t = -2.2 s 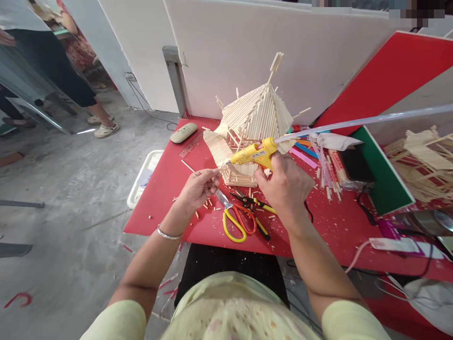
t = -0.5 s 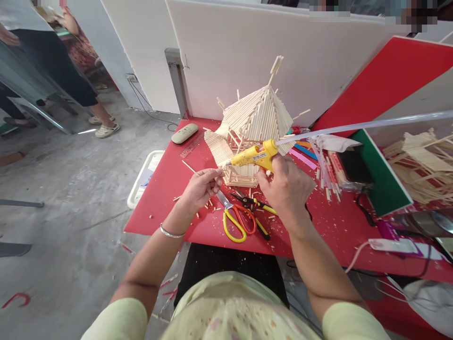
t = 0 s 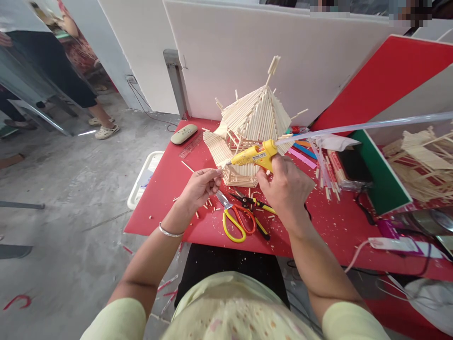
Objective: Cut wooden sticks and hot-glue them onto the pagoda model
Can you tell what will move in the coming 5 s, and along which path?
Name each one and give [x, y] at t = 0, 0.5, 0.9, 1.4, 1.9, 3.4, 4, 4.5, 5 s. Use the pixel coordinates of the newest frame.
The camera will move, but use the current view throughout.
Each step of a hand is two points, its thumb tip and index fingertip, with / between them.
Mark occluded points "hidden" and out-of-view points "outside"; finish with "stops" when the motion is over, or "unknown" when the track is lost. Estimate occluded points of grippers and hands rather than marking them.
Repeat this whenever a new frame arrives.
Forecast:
yellow hot glue gun: [258, 155] [258, 154] [258, 153] [259, 152] [257, 153] [280, 191] [290, 200] [290, 199] [304, 203]
short wooden stick piece: [222, 169] [221, 166] [221, 166] [221, 164] [221, 166] [214, 204] [222, 207] [218, 207] [206, 209]
left hand: [223, 170]/[219, 179] [223, 169]/[214, 176] [224, 168]/[215, 175] [220, 162]/[219, 174] [221, 169]/[221, 174] [217, 209]/[220, 213] [228, 212]/[229, 212] [229, 213]/[231, 215] [204, 209]/[208, 207]
right hand: [265, 171]/[270, 157] [266, 169]/[270, 156] [267, 169]/[270, 155] [269, 169]/[270, 156] [267, 166]/[270, 155] [280, 211]/[287, 210] [293, 217]/[290, 217] [287, 216]/[290, 218] [299, 216]/[301, 220]

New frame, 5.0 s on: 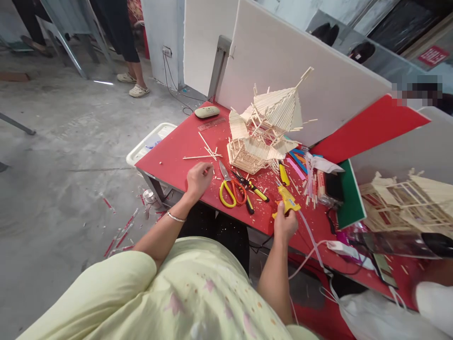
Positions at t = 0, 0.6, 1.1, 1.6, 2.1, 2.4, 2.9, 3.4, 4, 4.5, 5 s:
short wooden stick piece: [213, 170] [204, 166] [206, 167] [208, 166] [207, 166] [207, 166] [221, 162] hidden hidden hidden hidden
long wooden stick: [201, 157] [201, 157] [201, 157] [201, 157] [201, 157] [201, 157] [201, 157] [204, 155] [254, 176] [244, 187] [215, 182]
left hand: [212, 170]/[215, 170] [199, 165]/[202, 165] [199, 164]/[202, 163] [205, 167]/[208, 163] [205, 168]/[207, 169] [206, 167]/[207, 169] [205, 165]/[203, 172] [199, 156]/[199, 156] [244, 180]/[241, 186] [228, 168]/[230, 171] [221, 170]/[219, 171]
right hand: [283, 203]/[282, 210] [278, 204]/[280, 204] [211, 168]/[214, 171] [211, 168]/[210, 170] [211, 168]/[211, 165] [211, 167]/[211, 165] [221, 166]/[221, 169] [241, 178]/[237, 181] [259, 170]/[251, 177] [240, 185]/[238, 179] [232, 192]/[234, 183]

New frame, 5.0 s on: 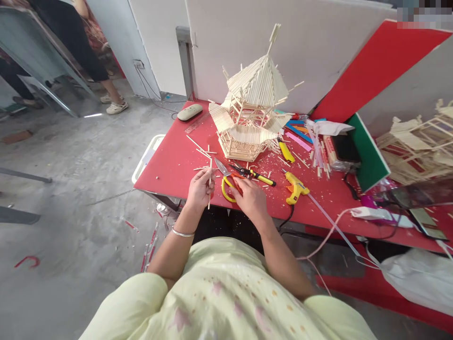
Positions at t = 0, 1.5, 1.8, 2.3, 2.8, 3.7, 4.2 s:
black and yellow snips: [251, 175] [251, 175] [251, 175] [251, 175] [250, 177] [260, 183] [253, 191]
long wooden stick: [210, 183] [196, 172] [202, 166] [202, 166] [193, 168] stops
left hand: [213, 169]/[214, 171] [205, 165]/[206, 170] [203, 155]/[205, 157] [201, 154]/[202, 155] [232, 186]/[231, 187] [230, 169]/[230, 169] [227, 169]/[225, 172]
right hand: [232, 188]/[233, 177] [232, 189]/[233, 178] [234, 186]/[234, 178] [255, 185]/[259, 172] [251, 190]/[255, 173] [269, 195]/[249, 189] [249, 208]/[249, 182]

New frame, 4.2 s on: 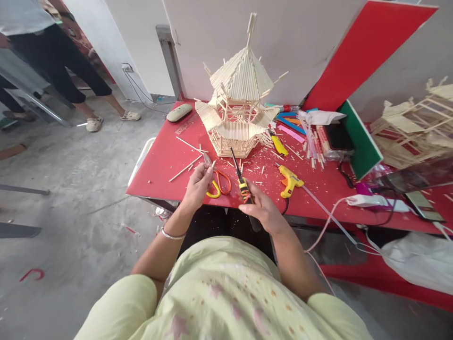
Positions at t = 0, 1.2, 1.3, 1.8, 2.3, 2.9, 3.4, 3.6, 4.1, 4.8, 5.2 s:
red and yellow handled scissors: [215, 179] [213, 189] [212, 191] [213, 193] [208, 197] [211, 196] [205, 176] [215, 179] stops
black and yellow snips: [244, 188] [244, 177] stops
medium wooden stick: [212, 167] [201, 173] [200, 173] [198, 174] [195, 176] [196, 178] [198, 171] [205, 173] [253, 153] [242, 155] [215, 129]
left hand: [214, 168]/[213, 171] [202, 175]/[204, 175] [202, 176]/[205, 177] [203, 178]/[207, 182] [201, 181]/[204, 186] [198, 180]/[201, 182] [198, 175]/[200, 181] [206, 176]/[206, 180] [257, 159]/[252, 165] [244, 161]/[241, 166] [208, 136]/[210, 138]
right hand: [239, 206]/[239, 179] [214, 195]/[221, 179] [213, 196]/[219, 181] [212, 197]/[217, 181] [208, 198]/[213, 186] [212, 197]/[218, 188] [229, 179]/[228, 167] [247, 185]/[253, 172] [260, 174]/[257, 170] [245, 162]/[240, 156] [227, 171]/[224, 167]

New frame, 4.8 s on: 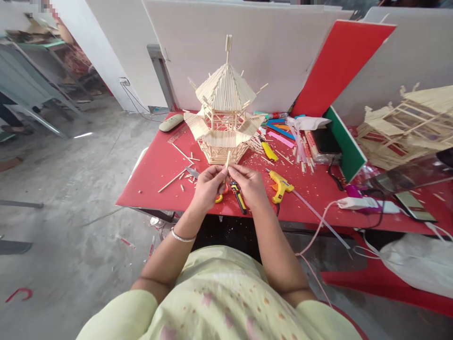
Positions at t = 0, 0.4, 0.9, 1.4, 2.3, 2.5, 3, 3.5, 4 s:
black and yellow snips: [237, 192] [237, 192] [237, 192] [235, 184] [229, 197] [224, 197] [220, 198] [221, 201] [221, 202]
medium wooden stick: [227, 162] [201, 138] [202, 139] [206, 180] [202, 177] [203, 178] [206, 179] [205, 182] [205, 184]
left hand: [228, 168]/[227, 173] [194, 145]/[197, 147] [194, 147]/[196, 152] [205, 183]/[205, 185] [199, 183]/[201, 182] unknown
right hand: [229, 169]/[226, 164] [214, 179]/[212, 175] [214, 183]/[212, 179] [234, 197]/[240, 184] [225, 223]/[219, 206] [229, 218]/[226, 190] [226, 218]/[224, 190] [225, 215]/[223, 194] [227, 218]/[223, 194]

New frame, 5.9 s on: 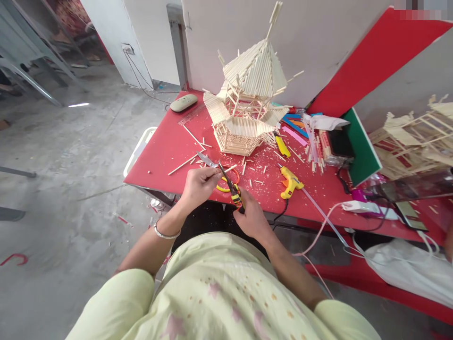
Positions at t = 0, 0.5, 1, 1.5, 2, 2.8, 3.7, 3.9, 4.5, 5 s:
red and yellow handled scissors: [222, 178] [222, 178] [222, 178] [222, 178] [222, 178] [214, 166] [229, 188] stops
black and yellow snips: [234, 193] [238, 195] [240, 200] [240, 192] [257, 190] [254, 175] stops
medium wooden stick: [227, 171] [227, 176] [225, 175] [223, 170] [221, 166] [210, 163] [207, 167] [209, 167] stops
left hand: [223, 174]/[220, 184] [226, 179]/[220, 186] [224, 178]/[222, 182] [225, 162]/[226, 156] [227, 168]/[223, 167] [211, 166]/[208, 166] [211, 170]/[211, 171] [212, 171]/[212, 173] [212, 171]/[213, 172] [209, 167]/[208, 168]
right hand: [238, 209]/[234, 187] [242, 209]/[239, 187] [242, 217]/[235, 207] [244, 219]/[227, 201] [247, 204]/[247, 199] [225, 176]/[220, 162] [222, 191]/[231, 173] [223, 192]/[232, 174] [221, 192]/[229, 180] [224, 188]/[232, 180]

